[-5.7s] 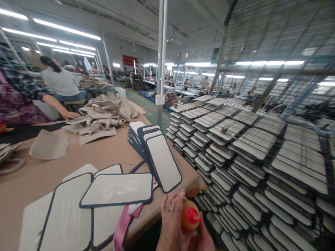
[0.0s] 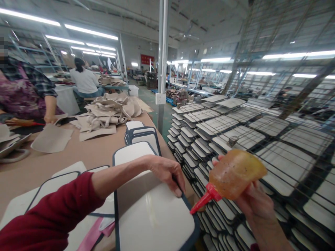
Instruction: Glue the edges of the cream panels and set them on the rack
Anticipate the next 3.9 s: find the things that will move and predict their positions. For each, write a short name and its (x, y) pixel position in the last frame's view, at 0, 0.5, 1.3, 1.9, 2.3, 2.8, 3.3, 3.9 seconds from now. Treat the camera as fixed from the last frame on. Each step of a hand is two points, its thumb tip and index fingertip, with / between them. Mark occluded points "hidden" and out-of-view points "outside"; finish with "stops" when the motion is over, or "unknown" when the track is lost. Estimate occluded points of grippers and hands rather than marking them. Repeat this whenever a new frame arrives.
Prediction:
amber glue bottle with red nozzle: (236, 175) (237, 174) (254, 183) (244, 171) (232, 171) (240, 174) (251, 176) (261, 184)
cream panel with dark trim: (152, 204) (147, 203) (146, 197) (146, 203) (145, 207) (145, 206) (145, 197) (150, 199)
left hand: (183, 203)/(185, 204) (177, 197)/(181, 198) (178, 180)/(175, 184) (175, 196)/(178, 200) (176, 205)/(181, 213) (174, 201)/(179, 205) (176, 184)/(177, 185) (178, 175)/(177, 178)
right hand: (247, 180)/(236, 156) (247, 181)/(239, 155) (257, 191)/(259, 167) (256, 179)/(244, 151) (244, 179)/(230, 146) (252, 183)/(237, 150) (257, 184)/(255, 160) (261, 189)/(264, 167)

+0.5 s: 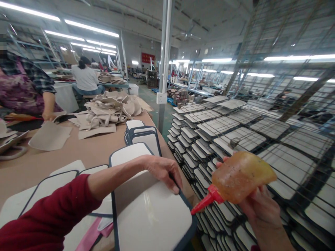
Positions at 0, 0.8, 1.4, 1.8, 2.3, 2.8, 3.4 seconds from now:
amber glue bottle with red nozzle: (241, 178) (259, 187) (249, 174) (237, 174) (245, 178) (256, 180) (266, 188)
left hand: (180, 200)/(184, 201) (181, 183)/(177, 186) (177, 199)/(180, 203) (179, 208)/(184, 217) (177, 204)/(182, 208) (179, 186)/(180, 187) (180, 177)/(178, 179)
right hand: (253, 185)/(243, 158) (262, 195)/(263, 171) (262, 184)/(248, 154) (251, 183)/(234, 149) (259, 188)/(241, 152) (263, 188)/(260, 164) (266, 194)/(268, 171)

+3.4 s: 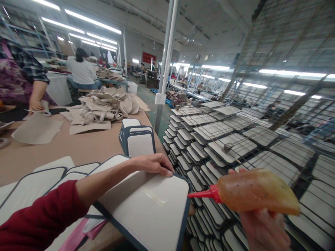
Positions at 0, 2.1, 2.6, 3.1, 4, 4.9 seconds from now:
amber glue bottle with red nozzle: (255, 192) (260, 204) hidden hidden hidden hidden
cream panel with dark trim: (144, 202) (136, 196) (143, 197) (145, 195) (146, 198) (149, 198)
left hand: (174, 178)/(172, 181) (168, 162)/(166, 168) (168, 158)/(166, 163) (166, 158)/(163, 162) (164, 155)/(160, 160) (167, 151)/(162, 155)
right hand: (255, 197)/(258, 175) (252, 211)/(248, 195) unknown

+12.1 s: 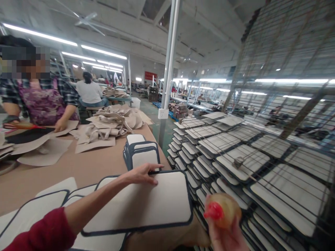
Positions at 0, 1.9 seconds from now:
amber glue bottle with red nozzle: (222, 211) (274, 215)
cream panel with dark trim: (140, 202) (142, 227)
left hand: (158, 184)/(164, 175) (155, 202)/(172, 195)
right hand: (234, 214)/(219, 203) (263, 223)/(263, 191)

